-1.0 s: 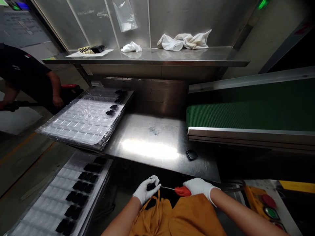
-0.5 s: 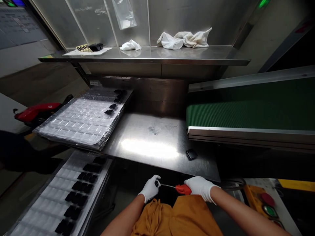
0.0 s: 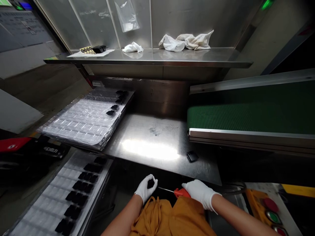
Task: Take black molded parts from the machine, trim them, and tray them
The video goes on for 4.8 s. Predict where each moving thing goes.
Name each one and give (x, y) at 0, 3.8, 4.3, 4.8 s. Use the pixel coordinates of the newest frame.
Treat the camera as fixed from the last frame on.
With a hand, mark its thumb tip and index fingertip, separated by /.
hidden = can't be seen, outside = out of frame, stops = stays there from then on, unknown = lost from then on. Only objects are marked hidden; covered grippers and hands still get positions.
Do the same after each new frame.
red air blow gun: (182, 193) (219, 164) (233, 176) (237, 183)
black molded part: (151, 184) (105, 117) stops
left hand: (153, 177)/(151, 175) (151, 131)/(151, 128) unknown
right hand: (185, 200)/(187, 194) (216, 166)/(214, 148) (230, 179)/(231, 157) (235, 183)/(233, 161)

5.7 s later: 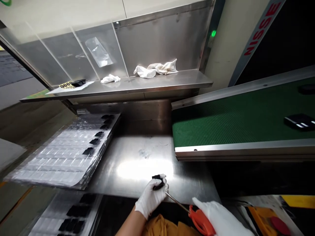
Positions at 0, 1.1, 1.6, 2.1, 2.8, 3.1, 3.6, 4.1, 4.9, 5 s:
red air blow gun: (199, 220) (194, 224) (193, 224) (200, 227) (192, 217) (191, 206) (187, 207) (187, 206) (192, 211) (192, 211)
black molded part: (158, 182) hidden (160, 179) (167, 177) (158, 175) stops
right hand: (211, 230)/(193, 201) (206, 234)/(191, 205) (204, 233)/(191, 205) outside/(194, 203) (203, 225)/(191, 200) (201, 216)/(191, 195) (199, 216)/(188, 194) (198, 216)/(188, 195) (202, 220)/(189, 198) (202, 220)/(189, 197)

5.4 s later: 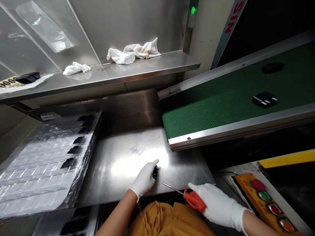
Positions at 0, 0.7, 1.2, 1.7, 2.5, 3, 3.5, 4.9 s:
red air blow gun: (194, 200) (192, 201) (189, 194) (215, 170) (214, 133) (210, 136) stops
black molded part: (155, 172) (157, 171) (153, 168) (162, 171) (159, 180) (154, 179) (154, 182) (150, 178)
left hand: (155, 174)/(157, 162) (158, 174)/(163, 164) (157, 165)/(156, 160) (163, 166)/(164, 161) (147, 162)/(165, 161) (136, 166)/(157, 158) (137, 169)/(153, 158) (149, 176)/(157, 161)
right hand: (204, 205)/(189, 185) (202, 208)/(188, 189) (199, 206)/(193, 191) (212, 175)/(206, 148) (202, 139)/(217, 120) (161, 185)/(166, 173) (158, 174)/(155, 174) (158, 176)/(160, 163)

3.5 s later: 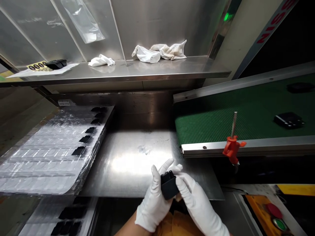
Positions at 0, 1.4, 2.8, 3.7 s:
black molded part: (169, 186) (167, 181) (220, 218) outside
left hand: (154, 169)/(167, 161) (167, 179)/(175, 164) (206, 207)/(208, 188) outside
right hand: (175, 178)/(169, 177) (176, 181)/(178, 167) (231, 226)/(227, 220) outside

